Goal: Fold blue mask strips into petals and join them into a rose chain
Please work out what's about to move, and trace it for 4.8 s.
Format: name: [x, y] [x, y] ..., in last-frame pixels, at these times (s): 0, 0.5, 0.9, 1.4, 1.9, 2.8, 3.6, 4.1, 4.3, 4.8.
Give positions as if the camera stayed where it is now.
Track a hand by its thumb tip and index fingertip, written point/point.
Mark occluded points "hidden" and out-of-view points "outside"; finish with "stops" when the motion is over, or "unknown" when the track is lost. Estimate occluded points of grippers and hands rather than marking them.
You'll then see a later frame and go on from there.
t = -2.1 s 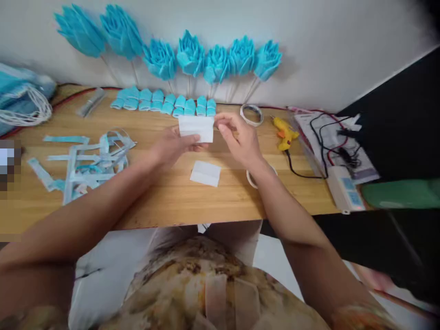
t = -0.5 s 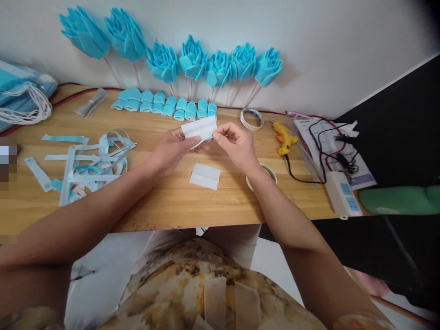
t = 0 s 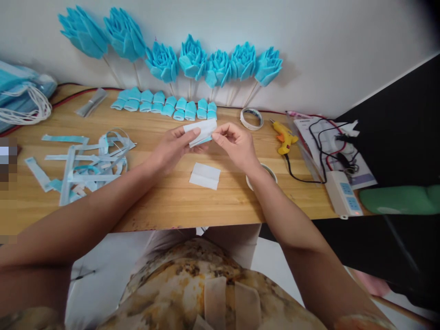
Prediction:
left hand: [203, 130]/[207, 131] [206, 142]/[205, 126] [203, 135]/[198, 111] [205, 133]/[202, 144] [202, 127]/[202, 139] [198, 132]/[199, 138] [203, 133]/[202, 142] [203, 134]/[202, 142] [205, 134]/[202, 142] [207, 135]/[203, 143]
right hand: [212, 135]/[214, 138] [207, 140]/[209, 115] [207, 146]/[203, 124] [211, 136]/[210, 116] [206, 142]/[207, 135] [210, 138]/[210, 141] [212, 134]/[212, 135] unknown

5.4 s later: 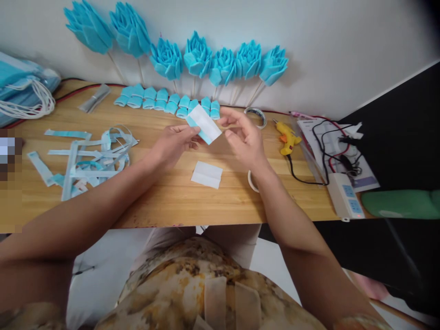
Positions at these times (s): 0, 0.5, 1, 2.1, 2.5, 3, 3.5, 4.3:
blue and white mask piece: [203, 124] [203, 128] [201, 127] [204, 127] [206, 126] [210, 132] [213, 135] [212, 146]
left hand: [203, 128]/[202, 137] [205, 128]/[202, 139] [206, 131]/[201, 139] [210, 134]/[206, 144] [206, 131]/[202, 141] [208, 134]/[203, 143] [211, 137]/[205, 148] [211, 142]/[205, 154]
right hand: [220, 130]/[217, 113] [212, 142]/[203, 141] [209, 143]/[203, 146] [211, 134]/[213, 131] [207, 139]/[207, 120] [208, 138]/[209, 137] [210, 136]/[210, 135] [213, 134]/[213, 134]

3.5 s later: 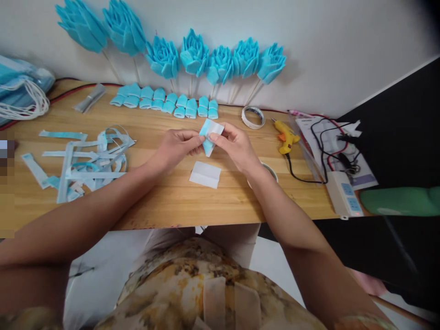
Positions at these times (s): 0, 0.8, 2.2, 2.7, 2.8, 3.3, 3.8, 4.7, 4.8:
blue and white mask piece: [210, 135] [210, 145] [206, 137] [209, 136] [210, 136] [209, 133] [202, 130] stops
left hand: [209, 136]/[203, 148] [209, 142]/[203, 154] [201, 131]/[199, 143] [204, 132]/[202, 143] [205, 131]/[202, 143] [211, 136]/[204, 148] [206, 131]/[201, 145] [209, 133]/[204, 147] [208, 134]/[205, 148]
right hand: [207, 135]/[208, 134] [211, 133]/[211, 133] [218, 125]/[211, 121] [202, 141]/[205, 141] [203, 141]/[207, 141] [209, 134]/[214, 140] [210, 132]/[211, 131] [209, 139]/[210, 140] [210, 138]/[210, 140]

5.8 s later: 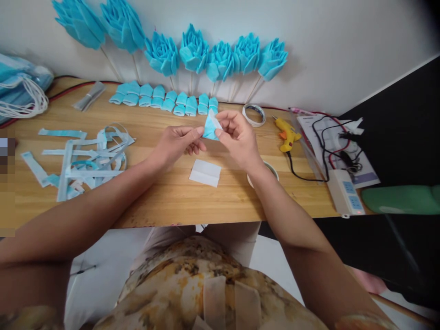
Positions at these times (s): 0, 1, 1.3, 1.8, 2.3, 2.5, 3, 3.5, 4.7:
blue and white mask piece: [212, 126] [209, 132] [208, 132] [207, 134] [209, 131] [209, 131] [209, 131] [210, 131] [207, 134]
left hand: [207, 128]/[203, 146] [206, 129]/[201, 137] [206, 129]/[200, 139] [207, 127]/[198, 140] [209, 135]/[203, 141] [207, 137]/[203, 141] [206, 134]/[203, 141] [205, 136]/[203, 142] [208, 138]/[202, 142]
right hand: [211, 130]/[214, 119] [207, 135]/[210, 114] [207, 135]/[209, 114] [206, 138]/[207, 116] [209, 133]/[210, 112] [208, 135]/[209, 112] [208, 134]/[209, 111] [210, 132]/[211, 111] [204, 138]/[207, 113]

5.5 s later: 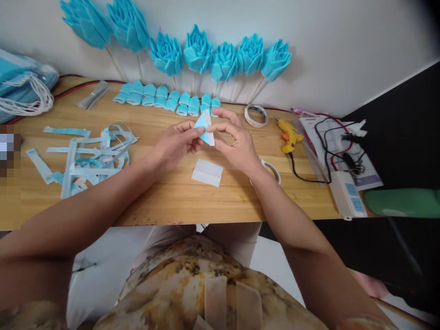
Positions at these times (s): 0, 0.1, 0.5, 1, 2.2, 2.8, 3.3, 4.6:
blue and white mask piece: [205, 127] [204, 126] [205, 126] [206, 128] [208, 141] [208, 139] [205, 136] [204, 134]
left hand: [208, 129]/[198, 136] [209, 130]/[199, 137] [211, 132]/[200, 138] [210, 133]/[202, 140] [214, 143]/[204, 148] [217, 139]/[206, 146] [211, 135]/[203, 142] [210, 133]/[202, 140]
right hand: [209, 138]/[207, 134] [207, 139]/[209, 139] [209, 135]/[212, 137] [208, 136]/[207, 119] [213, 135]/[208, 137] [218, 134]/[204, 135] [220, 126]/[210, 121] [209, 136]/[213, 140]

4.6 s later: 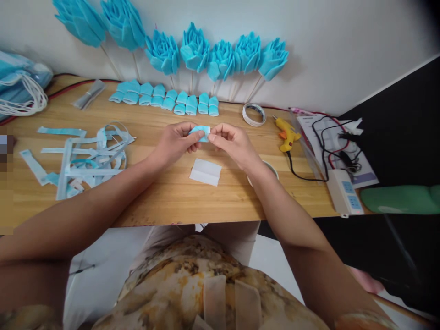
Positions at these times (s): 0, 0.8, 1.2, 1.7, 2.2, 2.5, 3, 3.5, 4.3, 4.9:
blue and white mask piece: [201, 133] [202, 136] [203, 136] [203, 135] [204, 136] [204, 137] [205, 137] [204, 138] [201, 136] [208, 142]
left hand: [208, 132]/[200, 140] [207, 135]/[202, 142] [206, 136]/[202, 142] [209, 134]/[203, 141] [211, 139]/[205, 141] [208, 133]/[201, 141] [208, 133]/[201, 143] [209, 137]/[200, 143] [205, 134]/[197, 141] [209, 141]/[203, 147]
right hand: [207, 135]/[211, 140] [209, 132]/[212, 136] [208, 132]/[213, 139] [207, 134]/[210, 130] [208, 134]/[212, 134] [207, 134]/[210, 134] [206, 135]/[213, 141] [212, 131]/[215, 137] [252, 149]/[249, 148] [264, 140]/[261, 141]

